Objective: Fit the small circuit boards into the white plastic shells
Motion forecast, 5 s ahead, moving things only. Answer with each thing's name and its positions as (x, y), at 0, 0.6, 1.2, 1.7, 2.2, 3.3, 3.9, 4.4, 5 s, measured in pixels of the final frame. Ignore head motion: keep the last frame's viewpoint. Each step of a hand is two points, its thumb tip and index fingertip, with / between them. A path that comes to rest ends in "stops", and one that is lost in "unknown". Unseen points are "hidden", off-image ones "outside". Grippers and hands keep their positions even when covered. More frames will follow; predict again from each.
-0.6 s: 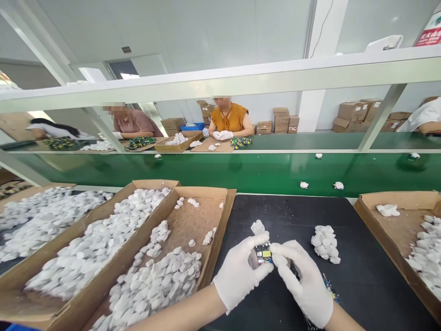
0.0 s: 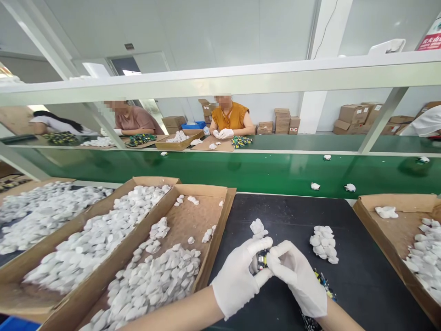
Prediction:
small circuit board with yellow transformer: (262, 260) (267, 267) (270, 271) (270, 279) (270, 276) (266, 260) (266, 259) (268, 268) (268, 271)
white plastic shell: (271, 261) (275, 266) (277, 272) (276, 277) (275, 274) (274, 263) (274, 262) (274, 266) (274, 269)
left hand: (266, 268)/(271, 244) (270, 272)/(275, 251) (274, 277)/(283, 252) (276, 288)/(287, 266) (274, 284)/(285, 258) (271, 269)/(279, 244) (275, 274)/(280, 246) (277, 286)/(284, 254) (273, 291)/(280, 249)
right hand: (270, 261)/(276, 261) (277, 260)/(279, 259) (276, 261)/(268, 258) (276, 260)/(272, 273) (272, 270)/(269, 271) (274, 257)/(269, 260) (277, 255)/(274, 266) (270, 268)/(268, 268) (271, 267)/(268, 281)

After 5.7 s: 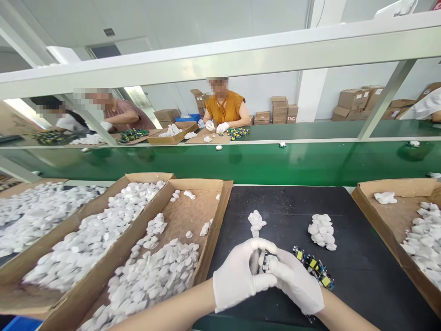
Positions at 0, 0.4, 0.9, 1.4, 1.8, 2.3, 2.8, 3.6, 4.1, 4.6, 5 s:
white plastic shell: (269, 263) (270, 257) (268, 258) (266, 267) (266, 267) (268, 273) (264, 260) (264, 261) (262, 261) (265, 265) (265, 269)
left hand: (271, 284)/(274, 254) (268, 265)/(271, 244) (273, 269)/(276, 245) (271, 264)/(279, 252) (273, 276)/(278, 252) (275, 286)/(281, 257) (272, 270)/(277, 254) (270, 263)/(282, 252) (272, 271)/(279, 249) (265, 259)/(282, 253) (267, 261)/(282, 260)
right hand: (266, 260)/(261, 269) (271, 249)/(266, 259) (260, 267)/(265, 259) (261, 270)/(257, 267) (264, 267)/(268, 279) (268, 264)/(269, 282) (271, 258)/(266, 282) (268, 259)/(271, 283) (263, 259)/(264, 275) (268, 262)/(261, 277) (266, 265)/(260, 284)

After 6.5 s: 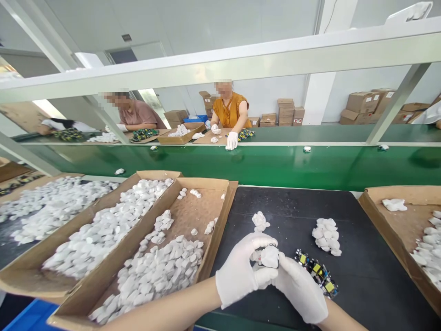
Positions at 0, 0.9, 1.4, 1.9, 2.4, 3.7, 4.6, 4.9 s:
small circuit board with yellow transformer: (267, 258) (264, 262) (260, 267) (265, 264) (271, 265) (264, 271) (181, 217) (258, 185)
white plastic shell: (270, 257) (268, 265) (265, 270) (267, 269) (272, 271) (268, 272) (176, 221) (257, 185)
left hand: (269, 273)/(275, 246) (276, 278)/(277, 255) (278, 278)/(281, 262) (275, 284)/(280, 253) (280, 282)/(279, 252) (279, 285)/(280, 264) (270, 251)/(259, 213) (269, 242)/(272, 231)
right hand: (275, 253)/(269, 271) (268, 258)/(270, 274) (265, 268)/(268, 274) (266, 260)/(267, 272) (265, 267)/(258, 276) (262, 272)/(273, 277) (271, 199)/(276, 203) (282, 178)/(286, 178)

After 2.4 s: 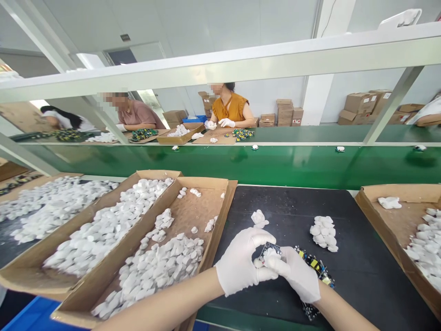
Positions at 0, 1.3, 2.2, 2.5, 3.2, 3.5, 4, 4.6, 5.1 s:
small circuit board with yellow transformer: (269, 253) (263, 259) (187, 208) (257, 183) (278, 187) stops
white plastic shell: (270, 257) (266, 260) (182, 212) (256, 182) (277, 186) stops
white plastic shell: hidden hidden hidden hidden hidden hidden (271, 225) (287, 241) (283, 250)
left hand: (278, 275)/(277, 247) (277, 278)/(278, 259) (269, 247)/(258, 210) (268, 238)/(271, 229) (270, 264)/(267, 246) (268, 268)/(264, 258) (269, 271)/(266, 257) (268, 255)/(266, 244) (266, 239)/(268, 237)
right hand: (264, 260)/(257, 270) (261, 266)/(272, 271) (270, 197)/(275, 201) (281, 178)/(285, 178) (294, 204)/(292, 199) (268, 231)/(267, 219) (268, 221)/(270, 231) (279, 234)/(276, 236) (278, 247)/(275, 246)

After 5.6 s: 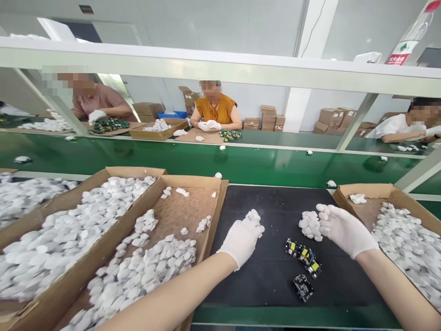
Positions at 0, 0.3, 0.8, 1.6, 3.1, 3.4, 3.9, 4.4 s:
small circuit board with yellow transformer: (291, 247) (291, 247) (291, 247) (291, 247) (280, 257) (278, 261) (302, 210) (290, 219)
white plastic shell: hidden hidden hidden hidden (345, 287) (351, 292) (328, 229) (309, 223)
left hand: (256, 233)/(260, 235) (258, 242)/(266, 236) (264, 244)/(268, 245) (265, 238)/(268, 242) (281, 270)/(281, 246) (281, 274)/(280, 255) (314, 227)/(307, 199) (295, 228)/(294, 212)
right hand: (324, 207)/(320, 207) (334, 219)/(324, 216) (314, 239)/(319, 235) (337, 238)/(328, 238) (347, 274)/(343, 259) (352, 274)/(343, 257) (329, 217)/(315, 215) (304, 222)/(301, 212)

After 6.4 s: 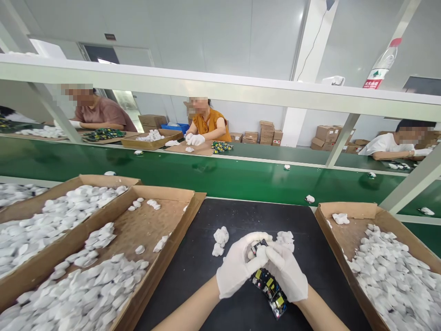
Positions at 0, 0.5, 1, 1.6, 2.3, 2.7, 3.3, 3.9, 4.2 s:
small circuit board with yellow transformer: (259, 247) (260, 251) (261, 251) (259, 253) (263, 256) (262, 255) (262, 255) (258, 254) (259, 253)
left hand: (267, 254)/(269, 238) (268, 262)/(270, 238) (268, 256)/(272, 238) (266, 268)/(272, 242) (265, 262)/(270, 243) (265, 260)/(272, 245) (267, 264)/(275, 243) (271, 267)/(272, 243) (271, 268)/(271, 243)
right hand: (266, 246)/(256, 250) (266, 245)/(261, 249) (266, 245)/(263, 253) (264, 249)/(259, 245) (265, 247)/(262, 260) (263, 249)/(262, 264) (264, 249)/(261, 253) (266, 247)/(265, 265) unknown

